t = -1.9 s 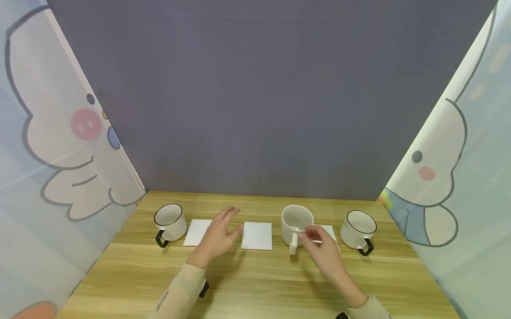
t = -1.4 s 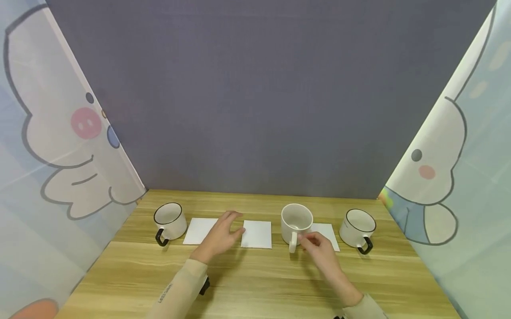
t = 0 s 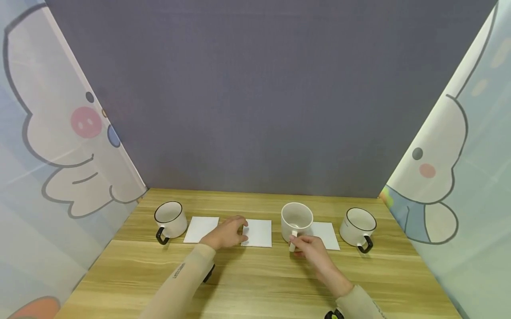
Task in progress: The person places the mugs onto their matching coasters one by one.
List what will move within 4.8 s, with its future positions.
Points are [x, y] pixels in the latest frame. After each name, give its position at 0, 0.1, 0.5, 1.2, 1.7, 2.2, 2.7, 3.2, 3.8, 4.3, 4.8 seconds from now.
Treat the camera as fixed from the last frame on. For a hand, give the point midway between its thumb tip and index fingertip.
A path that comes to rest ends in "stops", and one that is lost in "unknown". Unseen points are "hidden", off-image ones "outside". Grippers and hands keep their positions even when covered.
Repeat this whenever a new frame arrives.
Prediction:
plain white mug: [296, 222] [296, 222] [296, 223] [295, 222] [297, 222] [297, 222] [298, 220] [294, 219] [289, 215] [287, 214] [283, 213]
right hand: [290, 245] [291, 245] [290, 245] [288, 244] [292, 243] [295, 244] [297, 242] [294, 240] [288, 239] [286, 237] [281, 234]

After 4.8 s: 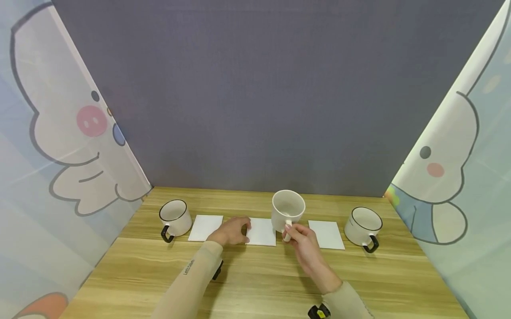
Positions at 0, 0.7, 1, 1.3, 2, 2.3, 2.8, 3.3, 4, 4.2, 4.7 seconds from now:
plain white mug: [287, 212] [281, 212] [279, 213] [277, 214] [272, 216] [269, 215] [266, 213] [265, 213] [263, 215] stops
right hand: [285, 234] [277, 231] [275, 232] [274, 232] [267, 232] [265, 231] [262, 228] [258, 229] [255, 237] stops

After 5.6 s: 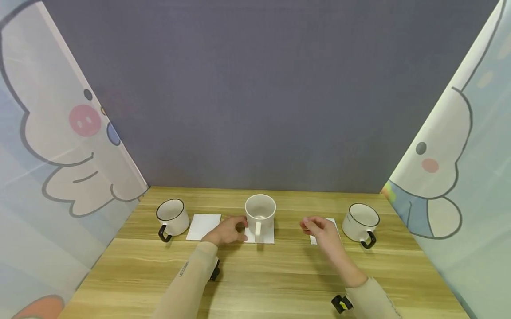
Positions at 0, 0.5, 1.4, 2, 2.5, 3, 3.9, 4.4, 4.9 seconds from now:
left hand: [246, 238] [247, 238] [246, 238] [247, 238] [247, 238] [247, 239] [247, 239] [245, 237] [239, 228]
right hand: [304, 225] [321, 221] [365, 219] [382, 225] [379, 237] [371, 240] stops

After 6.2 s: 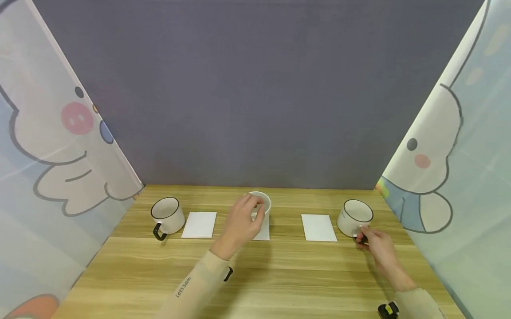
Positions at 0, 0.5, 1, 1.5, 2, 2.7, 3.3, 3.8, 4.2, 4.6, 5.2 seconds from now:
left hand: [264, 209] [277, 205] [295, 203] [306, 209] [313, 220] [312, 229] [308, 238] stops

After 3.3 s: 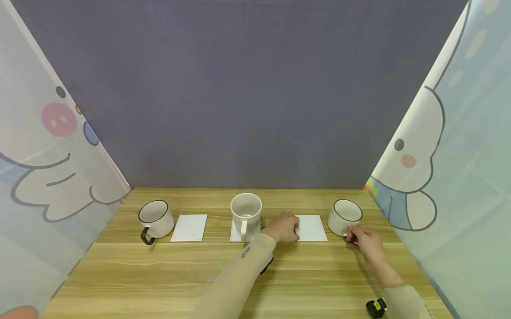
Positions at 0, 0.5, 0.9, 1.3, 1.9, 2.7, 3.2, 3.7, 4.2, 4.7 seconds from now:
white mug with black rim and handle: [345, 219] [345, 219] [345, 218] [345, 217] [347, 214] [344, 210] [335, 208] [327, 210] [322, 211] [316, 212]
right hand: [353, 236] [352, 236] [354, 233] [355, 231] [357, 230] [353, 229] [344, 226] [336, 228] [329, 227] [323, 226]

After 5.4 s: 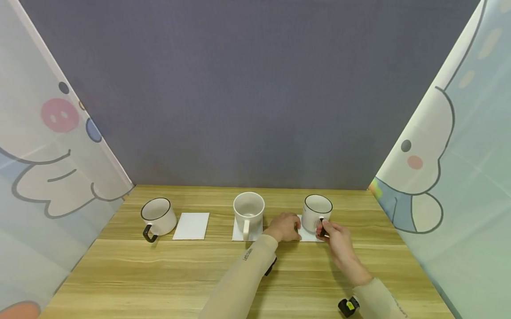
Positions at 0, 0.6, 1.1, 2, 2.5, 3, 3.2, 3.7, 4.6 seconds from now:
left hand: [301, 240] [301, 240] [301, 240] [301, 239] [300, 233] [301, 230] [301, 229] [297, 221] [273, 202]

